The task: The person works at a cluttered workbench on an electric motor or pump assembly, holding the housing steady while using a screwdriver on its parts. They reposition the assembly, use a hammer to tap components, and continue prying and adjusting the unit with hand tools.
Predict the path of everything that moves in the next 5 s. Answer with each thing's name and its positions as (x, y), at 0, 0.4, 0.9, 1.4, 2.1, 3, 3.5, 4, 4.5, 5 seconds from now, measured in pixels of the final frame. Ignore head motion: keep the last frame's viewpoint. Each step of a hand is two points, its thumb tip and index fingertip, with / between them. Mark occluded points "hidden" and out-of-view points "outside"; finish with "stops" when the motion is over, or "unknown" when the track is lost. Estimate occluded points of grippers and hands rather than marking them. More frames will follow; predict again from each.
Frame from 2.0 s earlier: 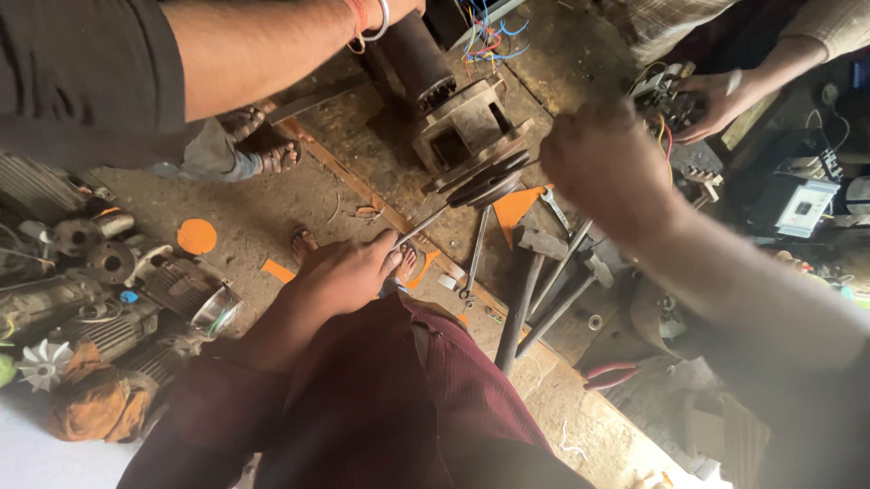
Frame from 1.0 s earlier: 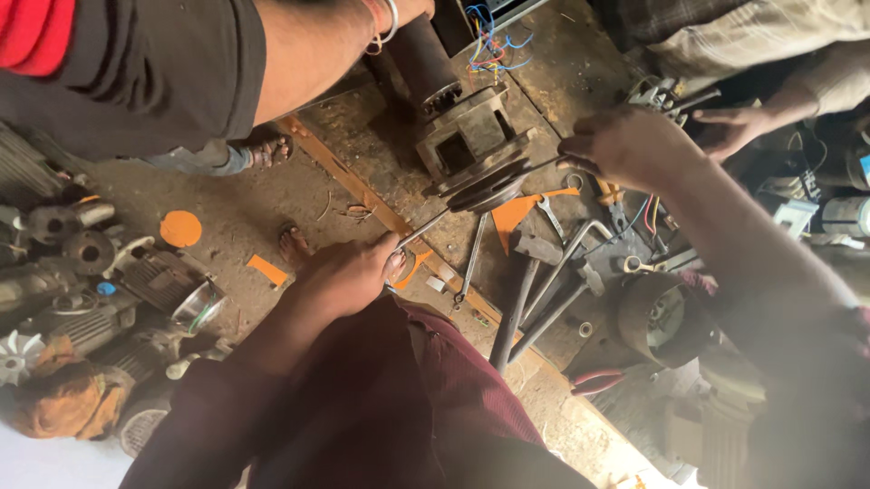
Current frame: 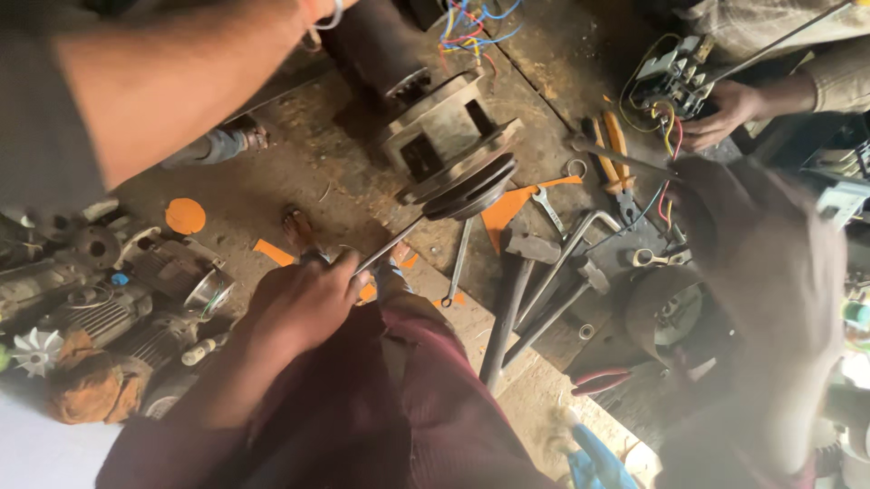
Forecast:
flat dark metal file: (652, 168) (567, 270) (584, 225) (617, 174) (605, 183) (616, 174) (601, 185) (597, 175) (638, 174) (610, 178)
left hand: (361, 275)/(343, 275) (369, 286)/(331, 294) (374, 286)/(339, 294) (372, 279)/(339, 286) (380, 267)/(348, 281) (384, 268)/(348, 282) (384, 268)/(352, 277) (382, 264)/(355, 277) (384, 264)/(356, 276) (386, 261)/(363, 266)
right hand: (676, 204)/(678, 181) (566, 280)/(561, 255) (609, 266)/(607, 239) (694, 163)/(689, 155) (787, 196)/(708, 168) (737, 203)/(661, 175) (718, 212)/(645, 186) (734, 179)/(661, 156) (813, 158)/(733, 128) (728, 186)/(659, 167)

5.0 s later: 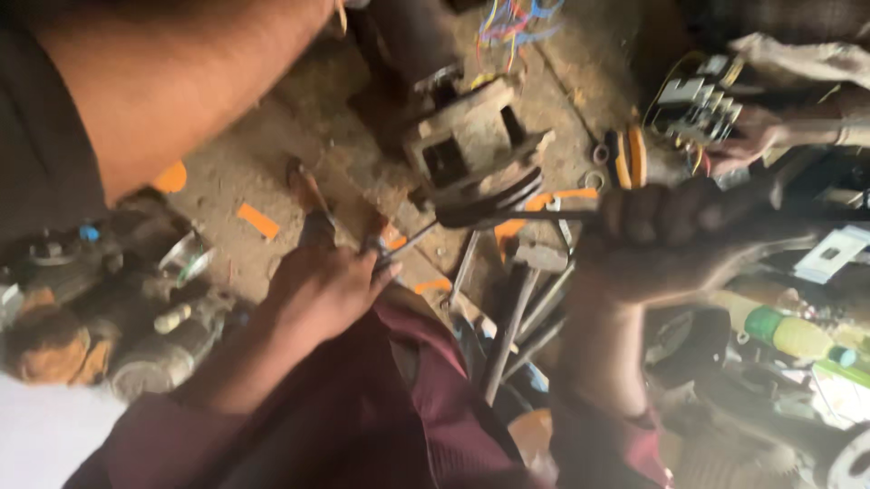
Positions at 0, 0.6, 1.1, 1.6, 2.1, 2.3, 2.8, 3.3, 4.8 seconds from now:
thin steel rod tool: (405, 246) (404, 243) (406, 240) (403, 234) (406, 235) (408, 232) (406, 230) (409, 229) (415, 230)
flat dark metal file: (646, 217) (637, 202) (622, 200) (617, 196) (617, 196) (619, 203) (659, 208) (642, 195) (615, 218)
left hand: (393, 266)/(367, 266) (387, 272)/(370, 234) (393, 262)/(359, 270) (396, 250)/(357, 264) (399, 253)/(367, 260) (401, 248)/(367, 255) (399, 248)/(358, 257) (401, 248)/(365, 256) (398, 249)/(381, 249)
right hand: (770, 246)/(703, 217) (693, 213)/(626, 212) (681, 210)/(613, 200) (688, 168)/(645, 200) (688, 163)/(646, 204) (694, 155)/(652, 200) (696, 220)/(675, 223) (672, 171)/(684, 196) (643, 200)/(647, 238)

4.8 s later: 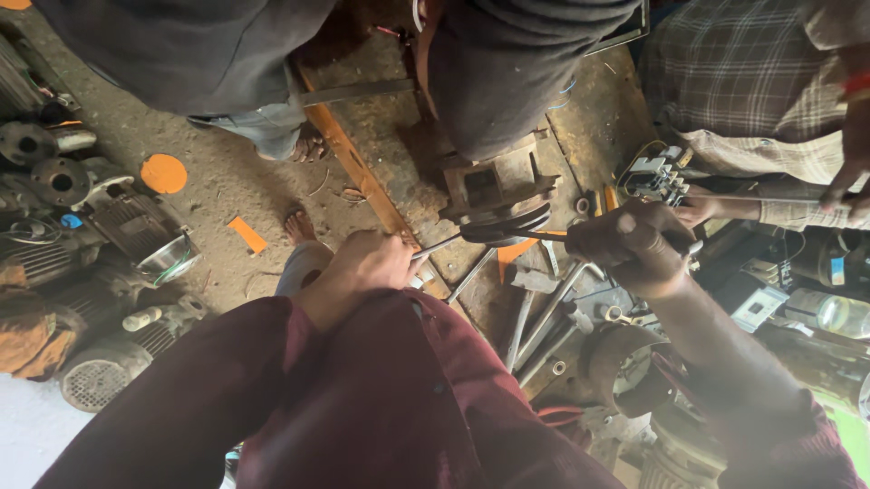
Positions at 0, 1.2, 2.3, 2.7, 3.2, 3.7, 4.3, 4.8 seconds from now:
thin steel rod tool: (432, 249) (436, 247) (432, 239) (423, 240) (423, 245) (424, 248) (415, 257) hidden
flat dark metal file: (609, 240) (598, 256) (620, 219) (625, 225) (605, 237) (603, 245) (585, 252) (554, 278)
pump rotor assembly with housing and impeller: (495, 170) (488, 172) (491, 161) (497, 163) (493, 161) (495, 169) (515, 213) hidden
left hand: (417, 262)/(399, 262) (427, 259)/(400, 263) (422, 249)/(392, 254) (405, 258)/(379, 256) (406, 261)/(382, 262) (404, 269)/(384, 269) (404, 263)/(389, 261) (407, 258)/(399, 252)
right hand: (631, 226)/(629, 258) (612, 247)/(608, 277) (649, 182)/(640, 217) (640, 201)/(638, 228) (615, 220)/(622, 249) (609, 230)/(616, 260) (583, 251)/(591, 278) (522, 275)/(535, 291)

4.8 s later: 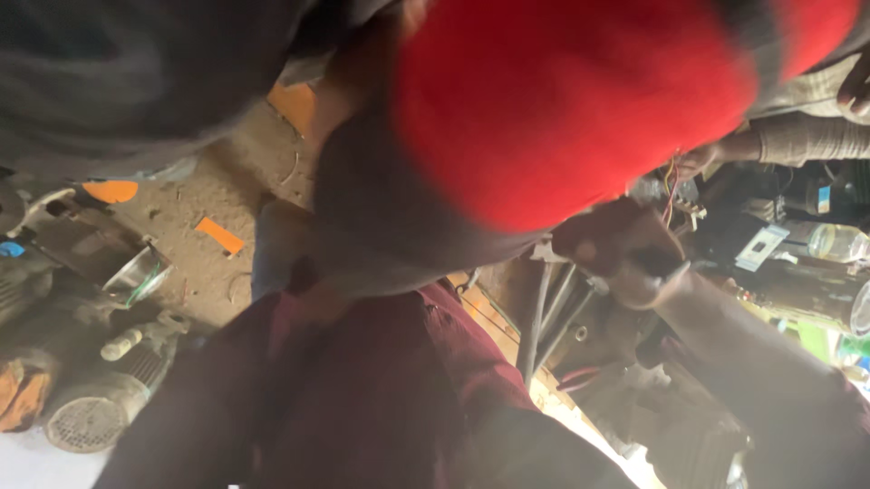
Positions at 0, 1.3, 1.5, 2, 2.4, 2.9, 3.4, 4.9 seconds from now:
flat dark metal file: (618, 255) (645, 152) (645, 152) (644, 154) (642, 156) (638, 163) (657, 163) (642, 177)
left hand: (416, 242)/(405, 237) (388, 224)/(378, 221) (389, 223)/(376, 217) (389, 222)/(380, 217) (390, 222)/(381, 220) (398, 227)/(382, 228) (408, 224)/(381, 227) (396, 230)/(377, 226)
right hand: (584, 257)/(594, 270) (696, 101)/(677, 150) (695, 101)/(674, 145) (701, 96)/(675, 149) (708, 101)/(674, 161) (711, 114)/(674, 168) (701, 131)/(681, 168) (670, 162)/(674, 197)

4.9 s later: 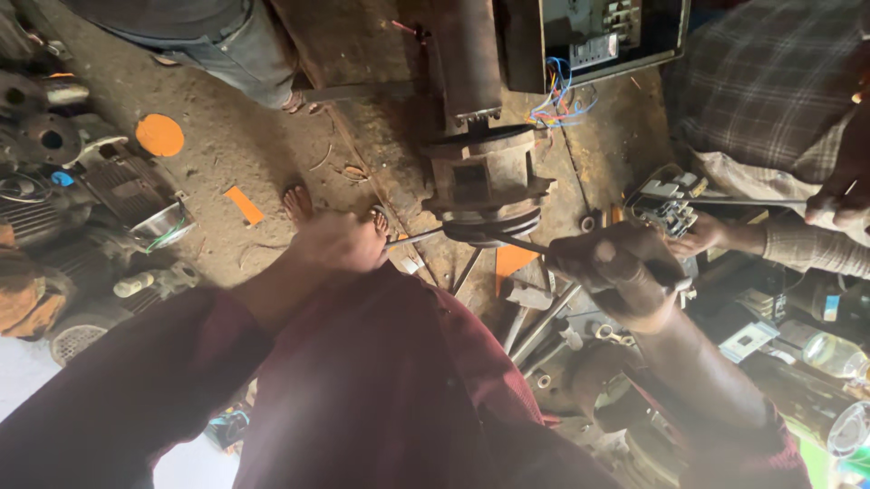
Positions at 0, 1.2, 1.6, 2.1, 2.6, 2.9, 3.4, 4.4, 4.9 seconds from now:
thin steel rod tool: (411, 239) (417, 233) (415, 233) (418, 234) (411, 228) (403, 236) (297, 197) (517, 234) (514, 224)
flat dark metal file: (587, 261) (584, 268) (587, 266) (574, 273) (604, 234) (611, 228) (561, 295) (534, 267) (534, 267)
left hand: (381, 248)/(366, 240) (383, 247)/(367, 245) (384, 243)/(368, 245) (380, 249)/(371, 242) (385, 246)/(366, 246) (383, 253)/(358, 254) (253, 231)/(231, 223) (431, 214)/(430, 203) (348, 14)/outside
right hand: (608, 256)/(617, 286) (589, 258)/(595, 283) (599, 253)/(609, 283) (563, 270)/(551, 284) (634, 211)/(631, 247) (674, 192)/(647, 223) (566, 291)/(578, 281) (495, 274)/(514, 256) (441, 258)/(466, 248)

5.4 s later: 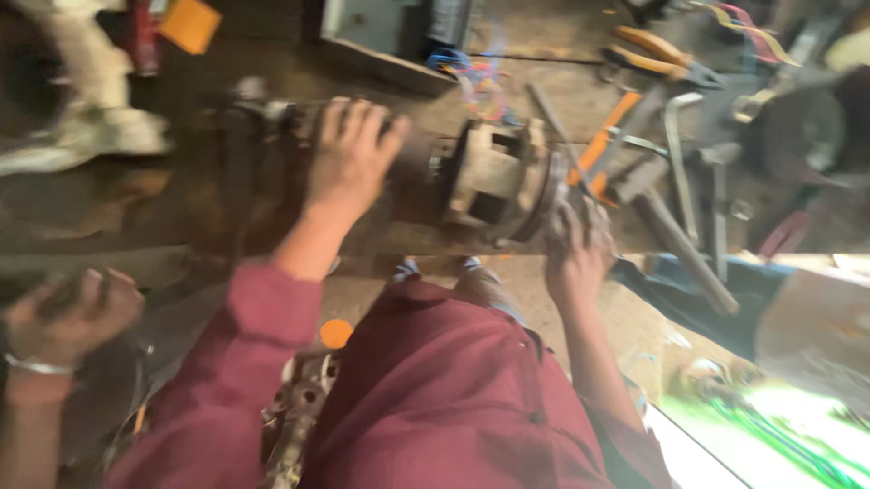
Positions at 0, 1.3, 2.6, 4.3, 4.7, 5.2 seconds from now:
left hand: (384, 158)/(401, 116) (346, 186)/(331, 138) (339, 222)/(317, 206) (284, 169)/(254, 163) (258, 163)/(225, 174) (264, 177)/(224, 167)
right hand: (551, 235)/(564, 209) (561, 241)/(581, 212) (577, 248)/(567, 229) (567, 235)/(577, 222) (565, 230)/(577, 215) (565, 226)/(572, 216)

